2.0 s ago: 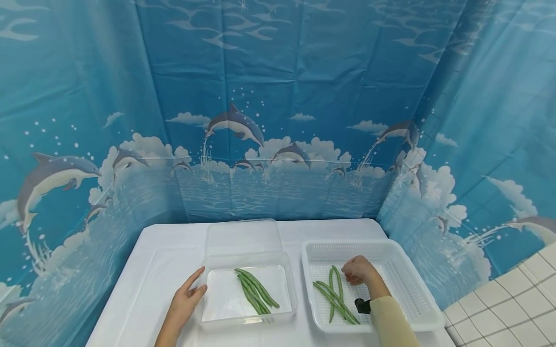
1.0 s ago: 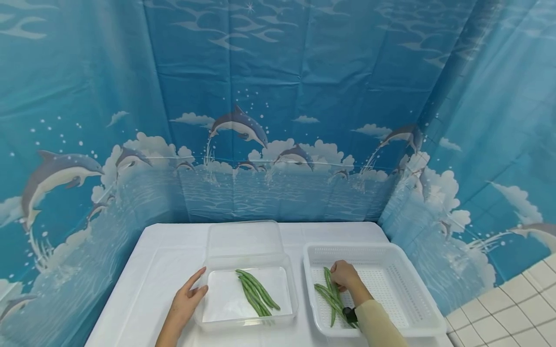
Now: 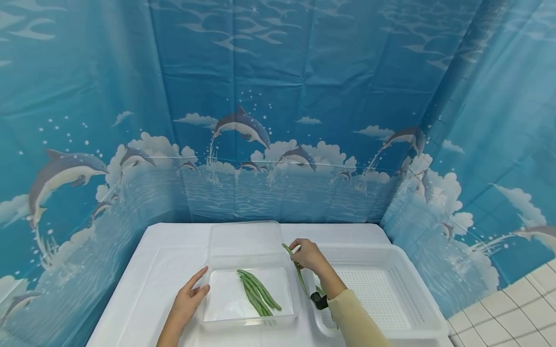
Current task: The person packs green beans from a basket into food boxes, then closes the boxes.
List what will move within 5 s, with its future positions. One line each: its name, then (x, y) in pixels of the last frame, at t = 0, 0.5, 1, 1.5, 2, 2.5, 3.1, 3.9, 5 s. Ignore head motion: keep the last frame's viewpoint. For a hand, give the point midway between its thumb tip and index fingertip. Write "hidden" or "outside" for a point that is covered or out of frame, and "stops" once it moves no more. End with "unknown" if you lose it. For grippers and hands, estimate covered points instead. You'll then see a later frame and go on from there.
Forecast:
green bean: (299, 270) (272, 278) (264, 288) stops
right hand: (299, 254) (273, 263) (265, 276) (267, 279) (275, 267) (320, 253) (346, 275) (335, 284) (335, 287)

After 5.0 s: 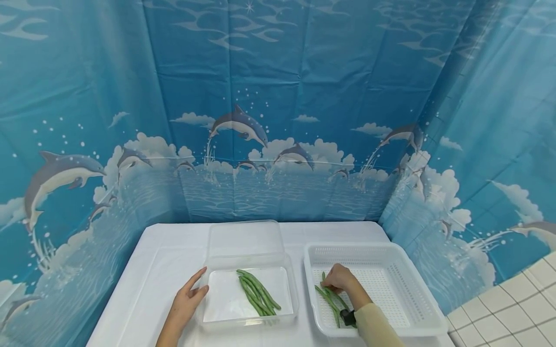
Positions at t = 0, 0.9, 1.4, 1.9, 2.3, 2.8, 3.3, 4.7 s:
green bean: (337, 297) (334, 303) (329, 283) (301, 269) (277, 276) (266, 285) (255, 290) (254, 290)
right hand: (333, 285) (343, 270) (330, 254) (304, 240) (283, 247) (269, 262) (265, 267) (348, 273)

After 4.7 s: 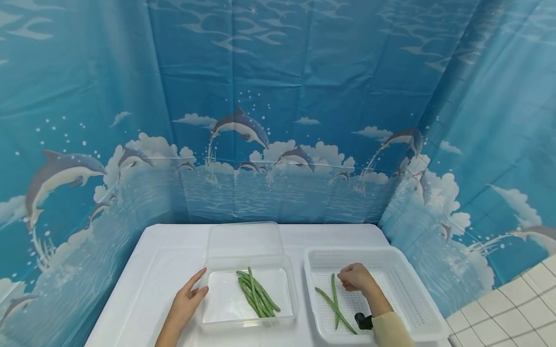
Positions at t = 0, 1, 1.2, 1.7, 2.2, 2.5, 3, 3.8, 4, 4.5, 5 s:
green bean: (335, 301) (330, 299) (330, 298) (336, 287) (321, 273) (295, 270) (269, 278) (268, 296) (268, 295) (269, 290) (269, 290)
right hand: (348, 275) (334, 286) (333, 285) (340, 271) (325, 257) (300, 255) (271, 263) (268, 283) (269, 282) (301, 262) (343, 268)

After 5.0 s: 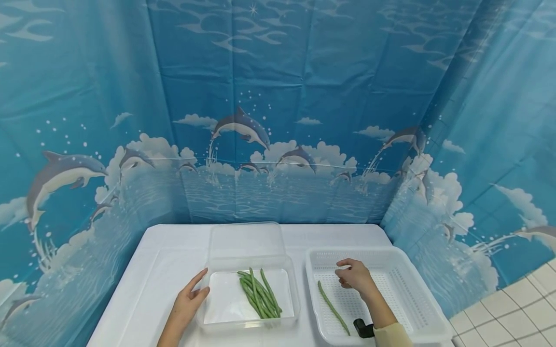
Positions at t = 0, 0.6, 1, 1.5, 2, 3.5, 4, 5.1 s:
green bean: (333, 308) (333, 308) (329, 308) (328, 310) (326, 297) (258, 294) (254, 298) (245, 307)
left hand: (216, 277) (216, 276) (216, 277) (216, 277) (216, 277) (217, 278) (217, 277) (203, 247)
right hand: (344, 268) (336, 295) (331, 296) (329, 292) (330, 276) (256, 278) (254, 284) (290, 235)

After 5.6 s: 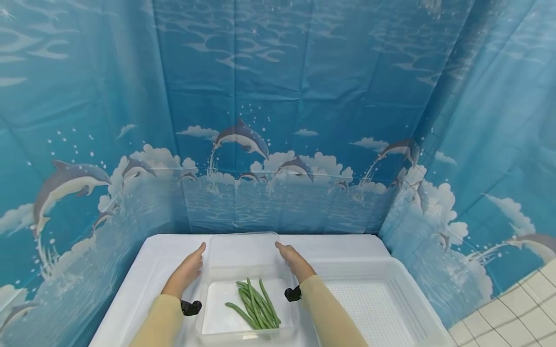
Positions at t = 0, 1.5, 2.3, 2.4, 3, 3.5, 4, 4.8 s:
translucent plastic box lid: (243, 254) (244, 238) (246, 264) (247, 271) (249, 294) stops
left hand: (211, 247) (210, 238) (220, 260) (221, 268) (224, 294) (224, 293) (223, 277) (236, 268)
right hand: (290, 248) (298, 237) (291, 260) (291, 268) (296, 292) (297, 294) (291, 273) unknown

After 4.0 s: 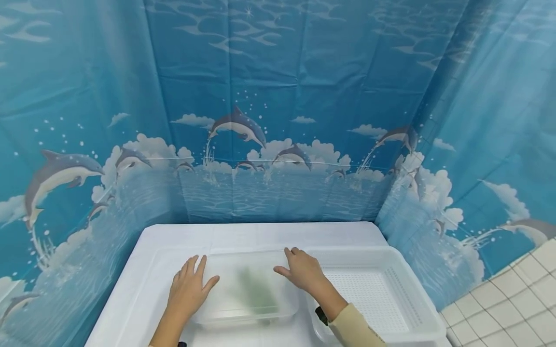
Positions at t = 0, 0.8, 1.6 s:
left hand: (222, 266) (235, 257) (236, 285)

